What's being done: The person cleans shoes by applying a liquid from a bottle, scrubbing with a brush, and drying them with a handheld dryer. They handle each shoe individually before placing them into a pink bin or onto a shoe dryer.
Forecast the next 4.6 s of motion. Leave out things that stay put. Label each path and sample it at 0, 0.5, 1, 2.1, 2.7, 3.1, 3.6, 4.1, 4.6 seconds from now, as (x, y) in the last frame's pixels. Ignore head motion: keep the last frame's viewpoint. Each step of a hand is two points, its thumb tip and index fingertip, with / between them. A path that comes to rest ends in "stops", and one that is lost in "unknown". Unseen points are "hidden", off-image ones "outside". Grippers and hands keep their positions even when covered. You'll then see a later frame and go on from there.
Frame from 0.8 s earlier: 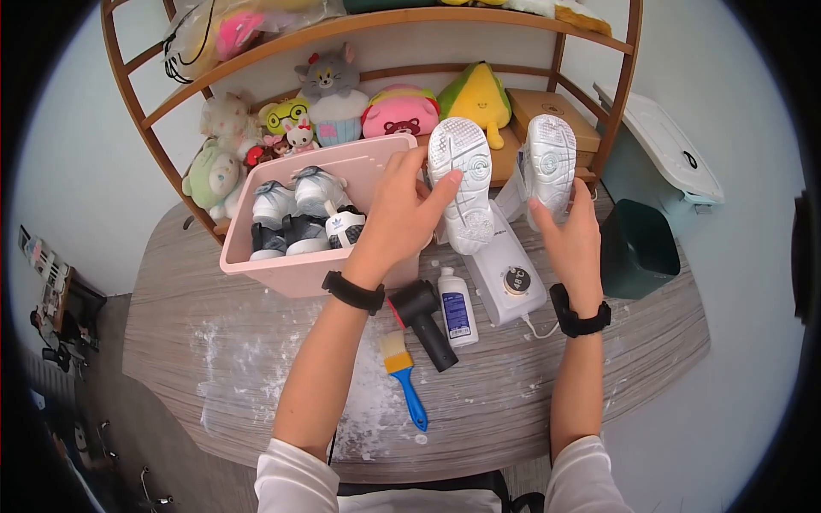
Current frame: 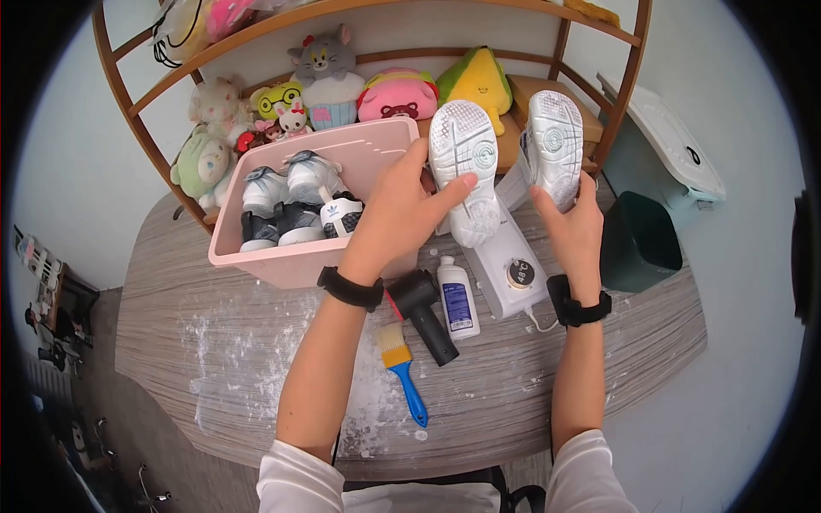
white sneaker with mint trim: (467, 172) (464, 171) (454, 157) (405, 157) (383, 146) (387, 147) (426, 164) (311, 159) (301, 160)
white sneaker with mint trim: (554, 149) (557, 141) (580, 134) (474, 139) (442, 162) (444, 167) (470, 156) (341, 134) (311, 142)
left hand: (467, 182)/(447, 145) (473, 181)/(448, 154) (461, 174)/(445, 136) (421, 148)/(373, 91) (401, 152)/(363, 95) (400, 149)/(373, 101) (359, 204)/(339, 164) (300, 268)/(274, 240) (296, 263)/(274, 241)
right hand: (535, 191)/(570, 172) (540, 184)/(578, 167) (544, 180)/(595, 167) (476, 237)/(526, 161) (443, 308)/(472, 204) (446, 315)/(473, 202) (461, 289)/(489, 201) (394, 245)/(376, 128) (315, 167)/(302, 140)

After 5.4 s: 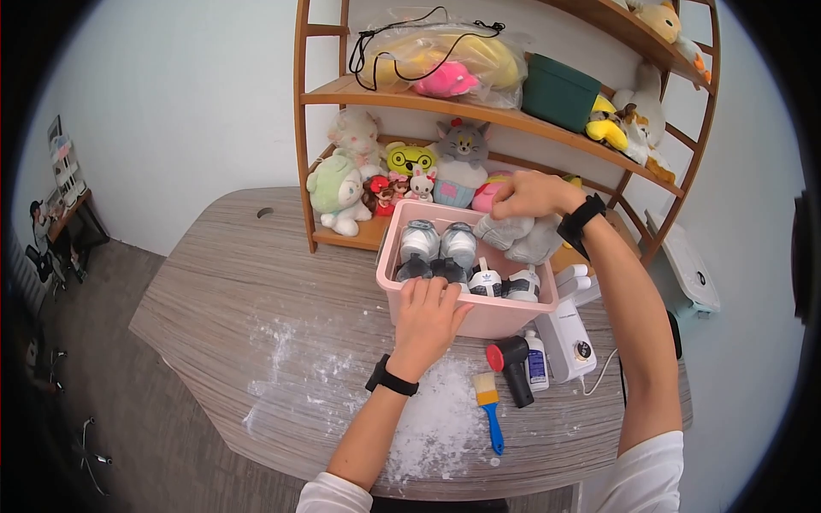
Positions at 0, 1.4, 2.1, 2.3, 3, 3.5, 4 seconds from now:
white sneaker with mint trim: (536, 241) (523, 263) hidden hidden (522, 259) (528, 263) hidden
white sneaker with mint trim: (504, 228) (499, 252) (506, 238) (508, 243) (489, 240) (497, 244) (492, 245)
left hand: (469, 308)/(458, 288) (468, 308)/(457, 290) (476, 270)/(470, 235) (472, 266)/(465, 233) (459, 251)/(452, 229) (461, 246)/(464, 231) (474, 256)/(477, 235)
right hand: (496, 216)/(501, 210) (500, 253)/(497, 244) (500, 255)/(505, 212) (504, 262)/(515, 223) (497, 260)/(493, 238) (498, 264)/(494, 243) (492, 268)/(491, 239)

